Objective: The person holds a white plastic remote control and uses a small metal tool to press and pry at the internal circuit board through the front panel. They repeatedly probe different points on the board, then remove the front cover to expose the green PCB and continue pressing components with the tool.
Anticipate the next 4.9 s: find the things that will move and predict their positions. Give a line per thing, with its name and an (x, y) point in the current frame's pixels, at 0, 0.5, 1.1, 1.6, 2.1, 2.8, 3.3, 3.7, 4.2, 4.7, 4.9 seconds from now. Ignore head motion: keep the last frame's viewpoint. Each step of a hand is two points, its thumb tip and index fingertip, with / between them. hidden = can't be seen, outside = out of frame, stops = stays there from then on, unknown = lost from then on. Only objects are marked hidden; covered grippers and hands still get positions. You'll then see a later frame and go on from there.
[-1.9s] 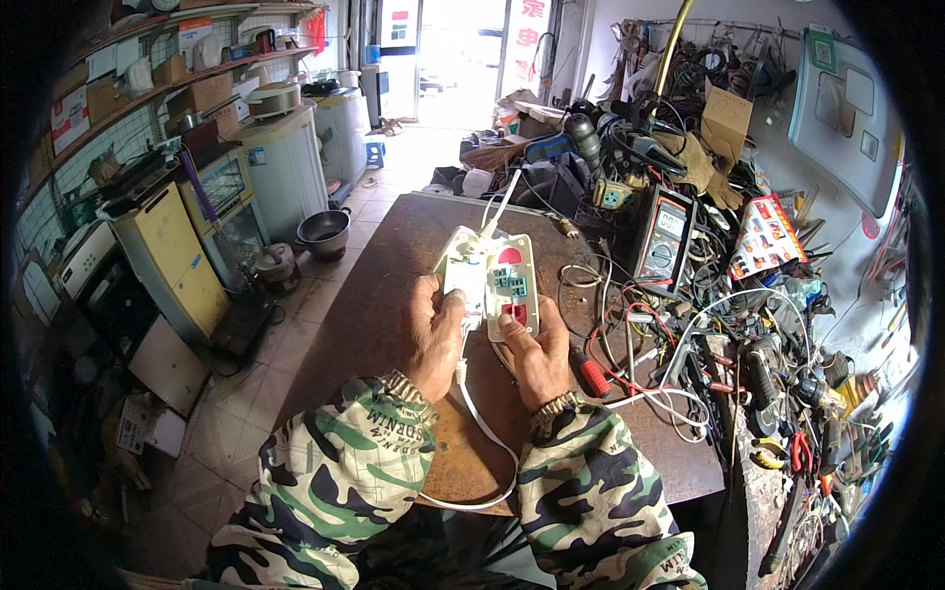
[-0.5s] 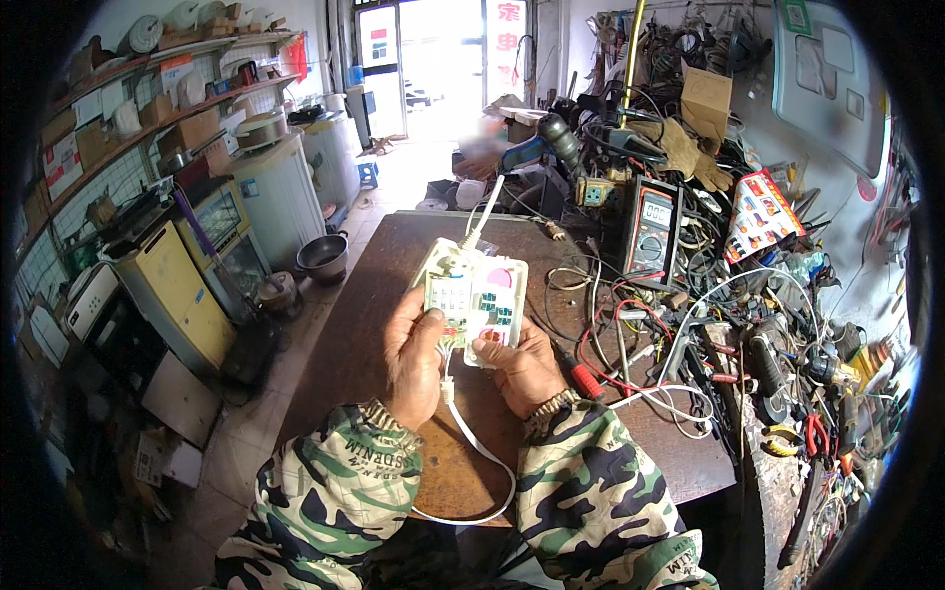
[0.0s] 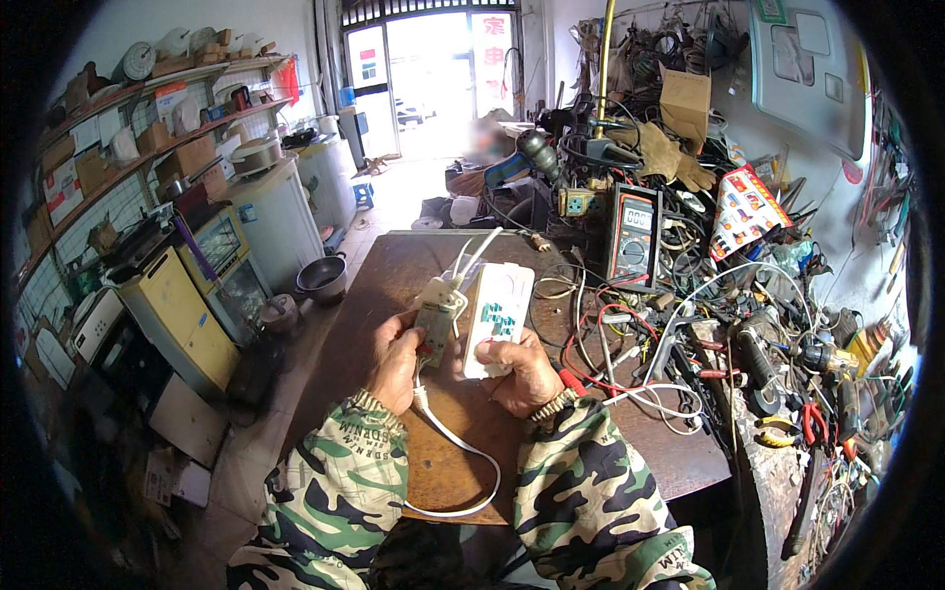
white plastic cover with pink and green inserts: (498, 319) (494, 319) (482, 324) (474, 329) stops
white controller body with cord: (436, 320) (446, 341) hidden hidden hidden hidden hidden hidden hidden hidden hidden
left hand: (423, 329)/(427, 315) (445, 342)/(446, 331) (457, 331)/(442, 286) (465, 336)/(442, 280) (461, 338)/(440, 284) (464, 338)/(461, 308) (458, 337)/(460, 314) (455, 338)/(453, 302) stops
right hand: (483, 349)/(466, 332) (483, 348)/(463, 330) (473, 352)/(459, 334) (466, 355)/(455, 338) (465, 359)/(453, 341) (465, 364)/(453, 344) (458, 363)/(448, 344) (468, 343)/(457, 329) stops

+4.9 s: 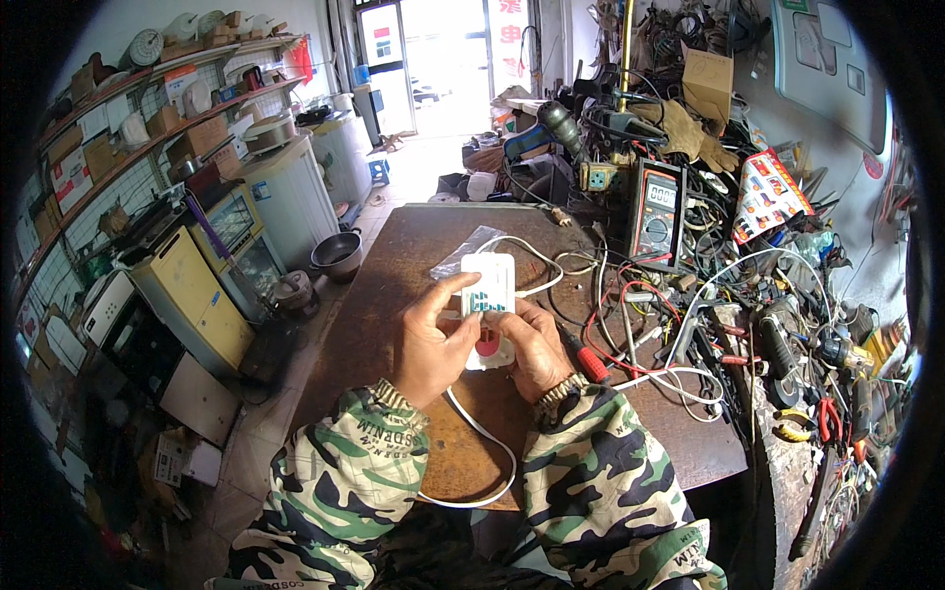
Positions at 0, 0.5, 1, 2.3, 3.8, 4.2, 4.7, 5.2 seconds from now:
white plastic cover with pink and green inserts: (487, 308) (478, 306) (478, 305) (487, 313) (483, 302) (499, 309) (519, 330) (501, 298)
left hand: (473, 317)/(474, 277) (471, 310)/(464, 273) (454, 297)/(468, 280) (484, 331)/(486, 295) (468, 318)/(477, 282) (484, 324)/(500, 280) (493, 341)/(516, 298) (485, 303)/(502, 279)
right hand: (492, 315)/(478, 308) (488, 318)/(471, 308) (501, 303)/(474, 312) (504, 295)/(484, 310) (495, 310)/(482, 297) (516, 308)/(508, 299) (513, 339)/(517, 332) (503, 305)/(501, 294)

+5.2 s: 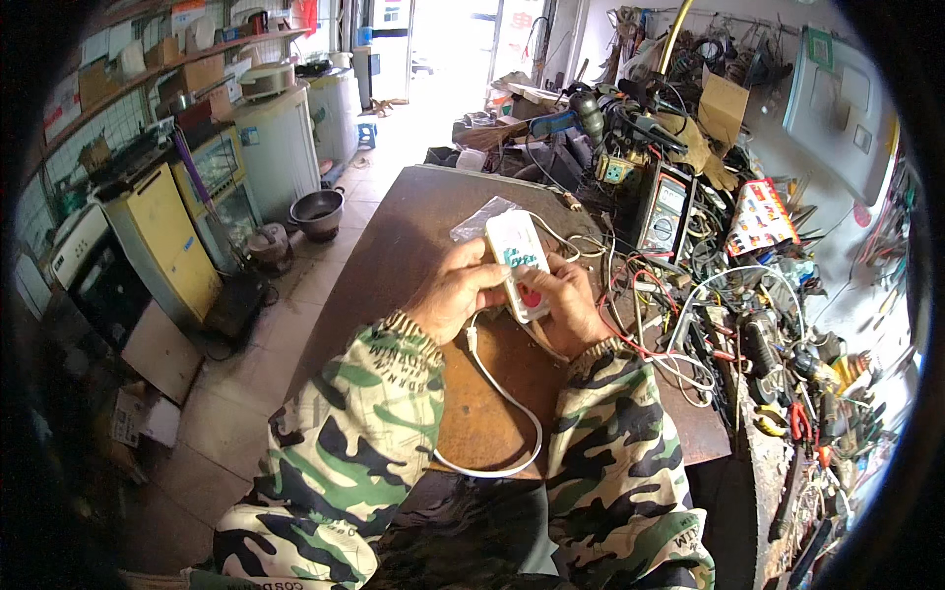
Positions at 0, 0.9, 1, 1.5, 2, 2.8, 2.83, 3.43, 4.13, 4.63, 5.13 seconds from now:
white plastic cover with pink and green inserts: (520, 264) (494, 278) (495, 279) (494, 286) stops
left hand: (507, 267)/(520, 246) (495, 280)/(497, 255) (498, 280)/(499, 257) (489, 294)/(497, 264) (485, 292)/(482, 268) (490, 295)/(485, 268) (491, 295)/(487, 268) (494, 294)/(490, 262) (491, 296)/(488, 263) stops
right hand: (522, 271)/(517, 261) (494, 301)/(488, 283) (495, 302)/(489, 285) (498, 306)/(491, 291) (486, 311)/(482, 296) stops

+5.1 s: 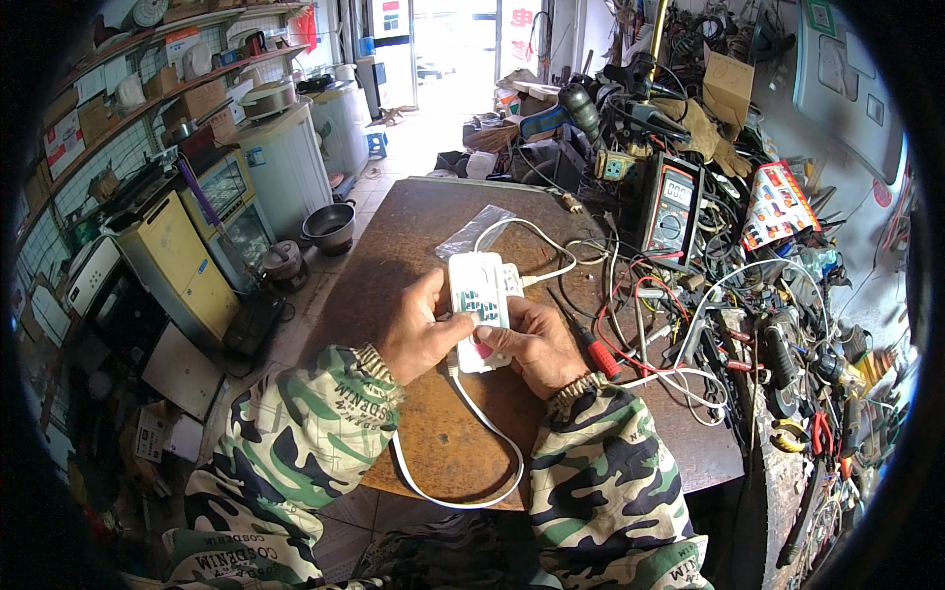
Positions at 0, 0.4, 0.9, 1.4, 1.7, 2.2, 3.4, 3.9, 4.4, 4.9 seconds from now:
left hand: (475, 316)/(479, 280) (473, 311)/(476, 280) (474, 310)/(478, 280) (479, 313)/(483, 282) (479, 315)/(481, 281) (479, 317)/(479, 279) (487, 320)/(477, 281) (467, 286)/(477, 282) (481, 308)/(481, 283) (477, 308)/(477, 284)

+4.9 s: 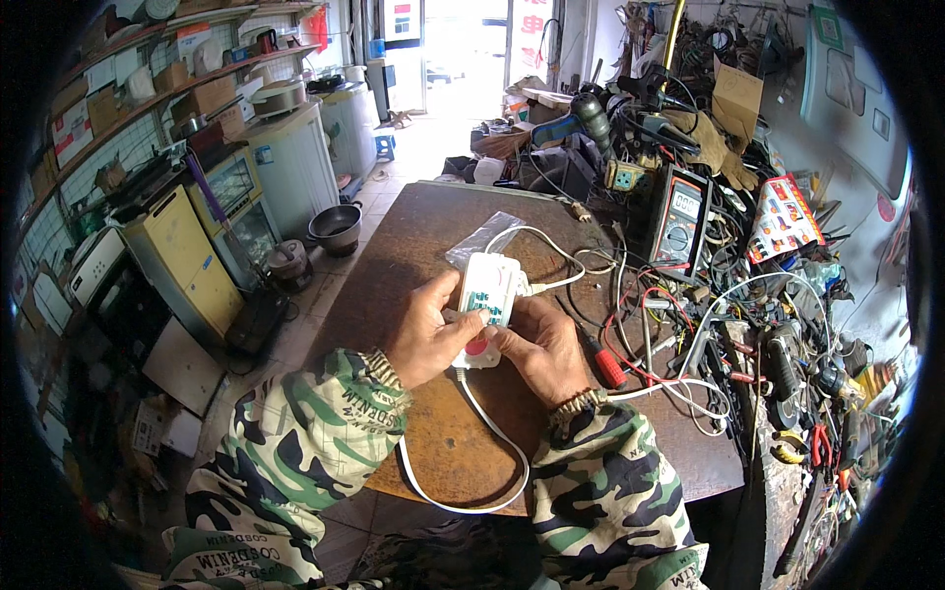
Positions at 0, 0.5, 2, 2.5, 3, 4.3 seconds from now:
left hand: (486, 313)/(486, 290) (488, 324)/(493, 294) (473, 334)/(489, 306) (473, 334)/(487, 309) (475, 335)/(489, 311) (486, 330)/(495, 295)

